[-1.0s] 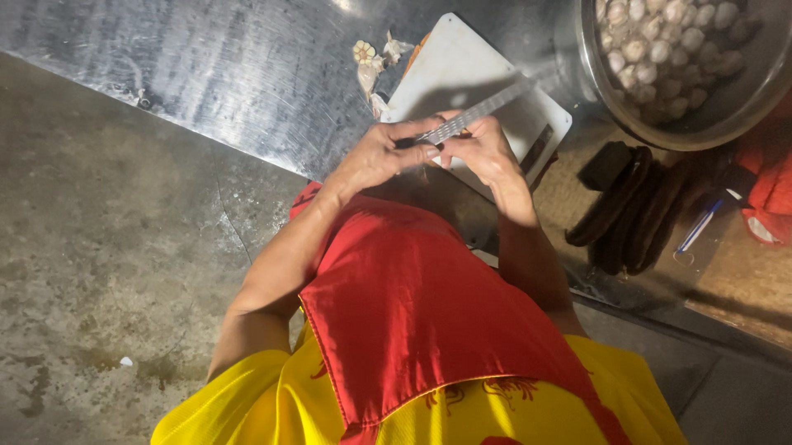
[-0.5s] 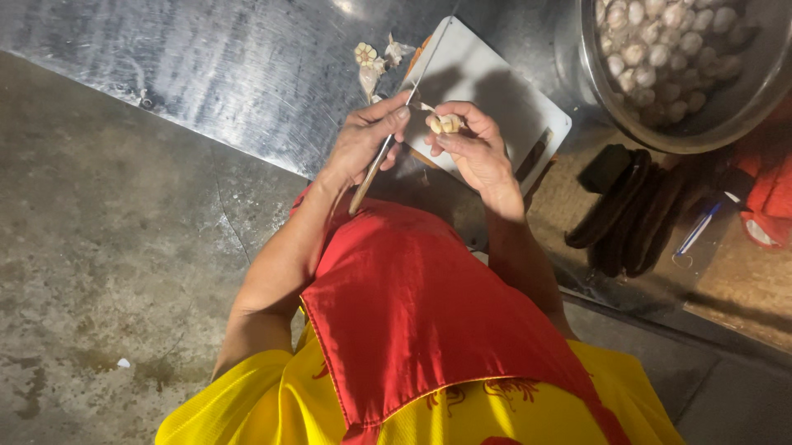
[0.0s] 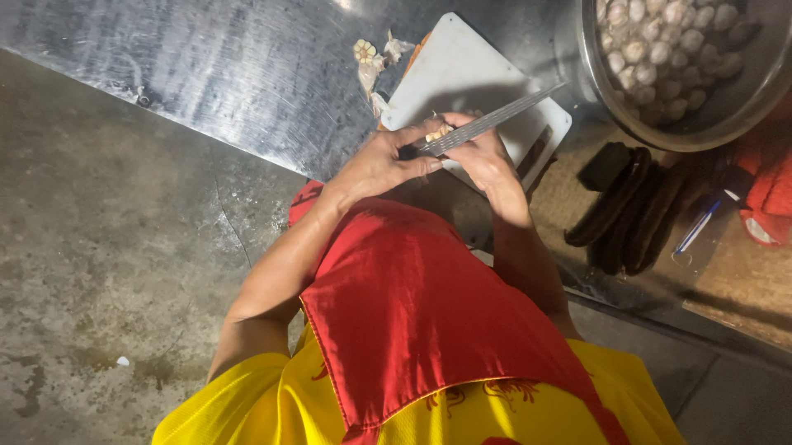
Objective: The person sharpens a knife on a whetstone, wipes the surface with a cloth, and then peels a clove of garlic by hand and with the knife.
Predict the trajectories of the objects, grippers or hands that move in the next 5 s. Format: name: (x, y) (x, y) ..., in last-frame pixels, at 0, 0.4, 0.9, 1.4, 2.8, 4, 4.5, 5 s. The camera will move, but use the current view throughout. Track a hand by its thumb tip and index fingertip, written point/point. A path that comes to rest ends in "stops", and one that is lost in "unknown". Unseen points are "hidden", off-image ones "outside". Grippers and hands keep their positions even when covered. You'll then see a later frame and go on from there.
kitchen knife: (465, 132) (464, 131) (424, 115) (443, 118) (454, 134) (371, 139) (389, 100) (377, 95)
cluster of garlic cloves: (438, 133) (435, 134) (439, 126) (439, 132) (427, 140) (471, 130) (471, 138) (472, 146)
single garlic clove: hidden hidden hidden hidden hidden (477, 158) (477, 158) (464, 143)
left hand: (436, 165)/(439, 120) (433, 165)/(434, 125) (417, 128)/(429, 113) (426, 146)/(425, 115) (427, 162)/(431, 129) (361, 142)/(375, 121) (376, 123)/(372, 106) (365, 124)/(365, 103)
right hand: (439, 141)/(434, 121) (439, 145)/(433, 124) (442, 136)/(437, 108) (447, 137)/(441, 113) (445, 148)/(437, 126) (483, 146)/(490, 130) (486, 140)/(488, 130) (462, 149)/(466, 139)

